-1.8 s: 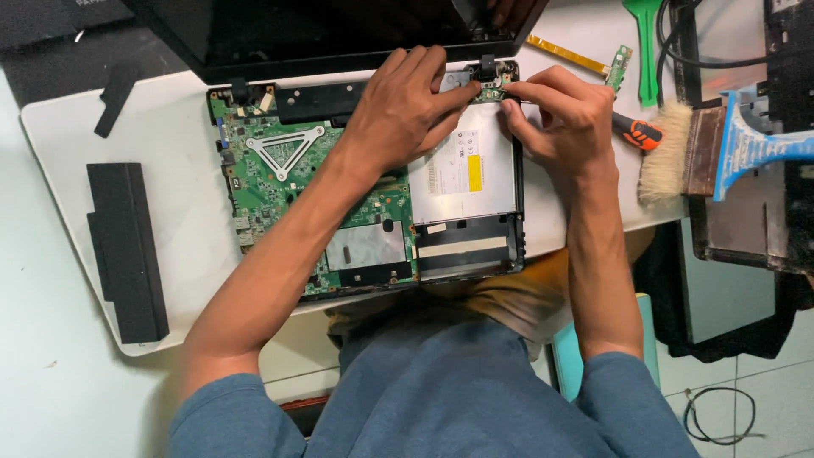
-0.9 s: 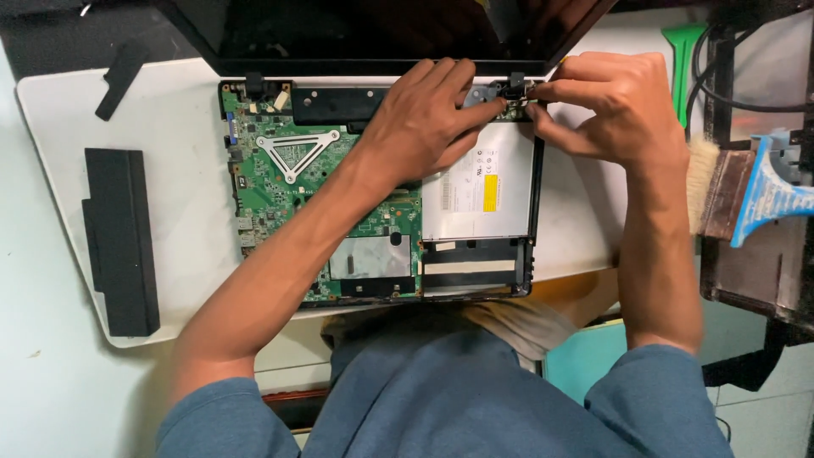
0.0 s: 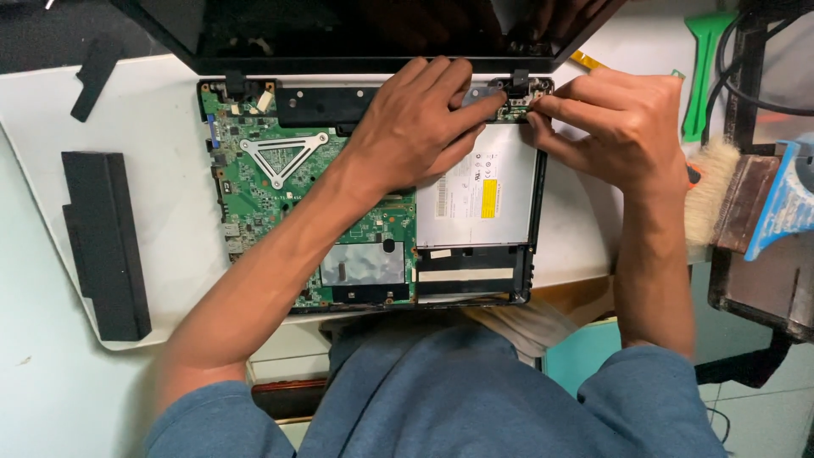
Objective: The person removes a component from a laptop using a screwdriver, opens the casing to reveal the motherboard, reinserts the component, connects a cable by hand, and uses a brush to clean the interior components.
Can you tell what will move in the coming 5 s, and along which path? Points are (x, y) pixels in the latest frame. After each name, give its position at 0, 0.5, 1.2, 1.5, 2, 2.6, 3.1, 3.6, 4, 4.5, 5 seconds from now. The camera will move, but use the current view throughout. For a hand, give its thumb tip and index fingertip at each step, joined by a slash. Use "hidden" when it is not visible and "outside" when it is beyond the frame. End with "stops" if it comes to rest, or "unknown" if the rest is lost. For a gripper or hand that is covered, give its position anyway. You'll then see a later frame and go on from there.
black curved tweezers: (542, 109) (544, 106) (546, 100) (545, 100) (574, 97) (611, 85) (598, 87) (595, 84) (585, 89) (575, 113) (568, 116)
left hand: (478, 122)/(496, 94) (473, 130)/(498, 100) (471, 128)/(498, 100) (471, 131)/(500, 101) (488, 121)/(497, 110) (489, 141)/(493, 118) (485, 135)/(505, 115) (490, 130)/(507, 107) (490, 121)/(500, 100) (495, 111)/(498, 104) (503, 110)/(497, 109)
right hand: (521, 106)/(538, 108) (527, 102)/(539, 106) (528, 95)/(540, 99) (526, 93)/(538, 100) (548, 91)/(555, 91) (583, 85)/(587, 77) (576, 78)/(582, 75) (573, 75)/(575, 72) (558, 80)/(564, 83) (538, 109)/(547, 105) (534, 114)/(540, 106)

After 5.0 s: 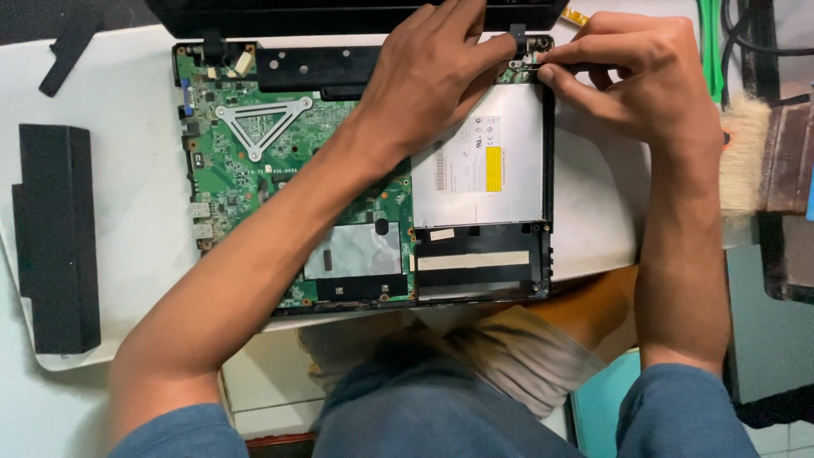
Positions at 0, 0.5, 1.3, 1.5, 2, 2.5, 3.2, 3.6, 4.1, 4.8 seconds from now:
left hand: (502, 60)/(495, 53) (485, 43)/(508, 44) (495, 43)/(513, 57) (485, 46)/(518, 50) (491, 63)/(504, 40) (489, 64)/(503, 43) (504, 64)/(503, 50) stops

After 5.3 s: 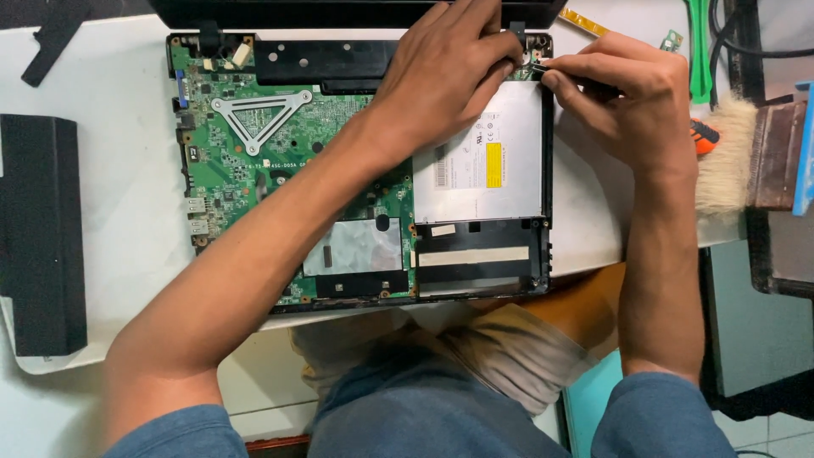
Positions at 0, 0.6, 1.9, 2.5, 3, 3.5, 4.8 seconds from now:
black curved tweezers: (579, 79) (575, 75) (582, 78) (629, 52) (626, 56) (627, 52) (616, 50)
left hand: (511, 64)/(509, 56) (509, 65)/(508, 58) (500, 55)/(518, 39) (504, 68)/(510, 49) (495, 100)/(506, 71) (285, 58)/(276, 75) (322, 347)/(293, 320)
right hand: (545, 73)/(551, 61) (541, 69)/(545, 65) (550, 69)/(554, 64) (611, 45)/(615, 40) (605, 49)/(612, 46) (610, 40)/(607, 18) (595, 39)/(597, 25)

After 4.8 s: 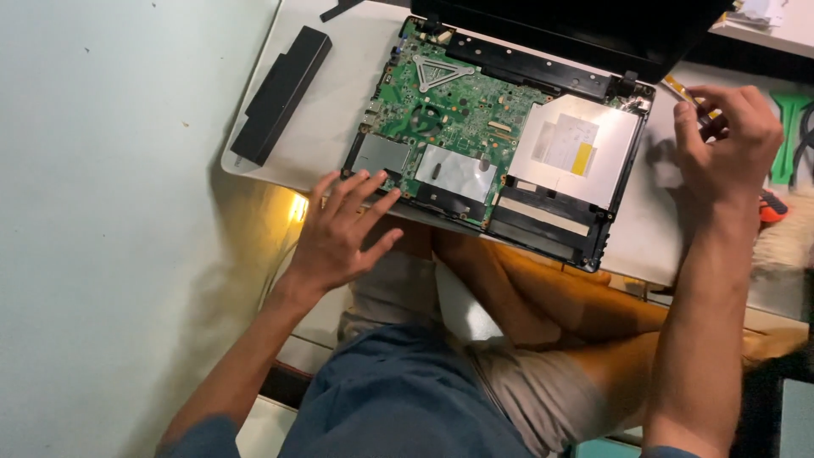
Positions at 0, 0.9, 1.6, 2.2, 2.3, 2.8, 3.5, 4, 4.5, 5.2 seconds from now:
black curved tweezers: (703, 114) (701, 122) (733, 129) (715, 126) (705, 127) (681, 143) stops
orange and black screwdriver: (771, 206) (771, 206) (771, 206) (771, 206) (771, 206) (719, 181) outside outside (535, 188) (532, 195)
left hand: (402, 227)/(399, 190) (444, 124)/(448, 70) (450, 195)/(453, 117) (415, 166)/(410, 136) (421, 161)/(413, 136) (485, 132)/(483, 101) (490, 127)/(499, 93) (486, 113)/(495, 93) (505, 108)/(513, 108) (502, 130)/(506, 122)
right hand: (688, 100)/(691, 91) (681, 105)/(686, 100) (722, 97)/(728, 121) (699, 106)/(704, 107) (687, 112)/(689, 104) (736, 141)/(743, 132) outside outside (530, 153)/(523, 131) (525, 166)/(520, 142)

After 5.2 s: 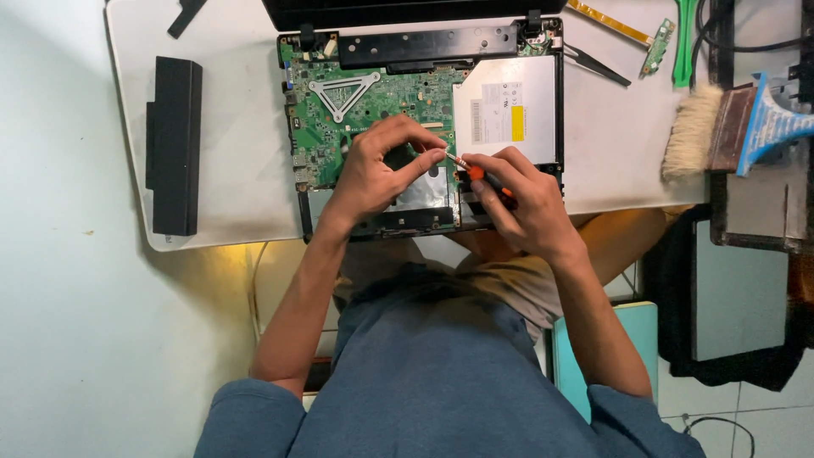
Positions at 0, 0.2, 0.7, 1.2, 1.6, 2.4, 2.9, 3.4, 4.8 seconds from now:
orange and black screwdriver: (485, 178) (488, 177) (486, 178) (487, 180) (494, 173) (498, 134) hidden hidden (473, 130)
left hand: (442, 153)/(443, 146) (439, 149)/(441, 143) (439, 157)/(440, 152) (441, 157)/(441, 151) (436, 157)/(440, 154) (446, 158)/(445, 117) (438, 152)/(434, 131) (441, 160)/(436, 128) (450, 112)/(457, 119)
right hand: (477, 179)/(463, 157) (480, 179)/(466, 157) (477, 178)/(465, 160) (478, 182)/(466, 162) (481, 179)/(476, 151) (469, 133)/(481, 125) (443, 129)/(442, 122) (420, 104)/(436, 85) (449, 124)/(461, 106)

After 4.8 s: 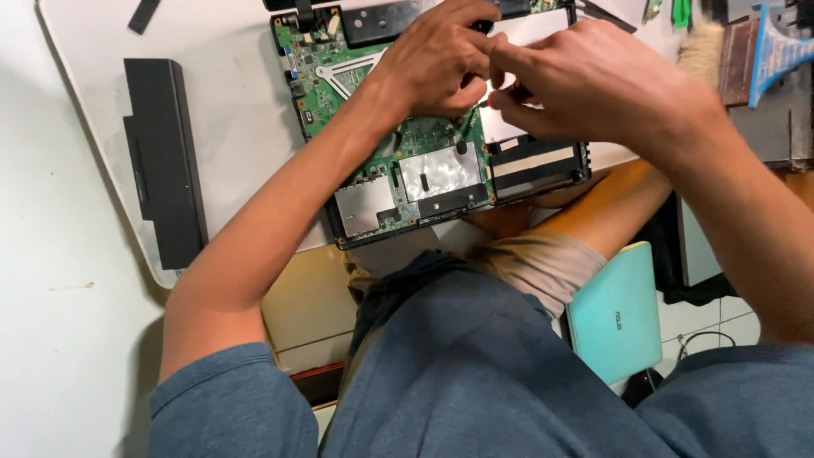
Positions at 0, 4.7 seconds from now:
orange and black screwdriver: (511, 94) (520, 61)
left hand: (477, 79)/(484, 86) (495, 110)/(495, 94)
right hand: (495, 90)/(503, 68) (477, 76)/(571, 90)

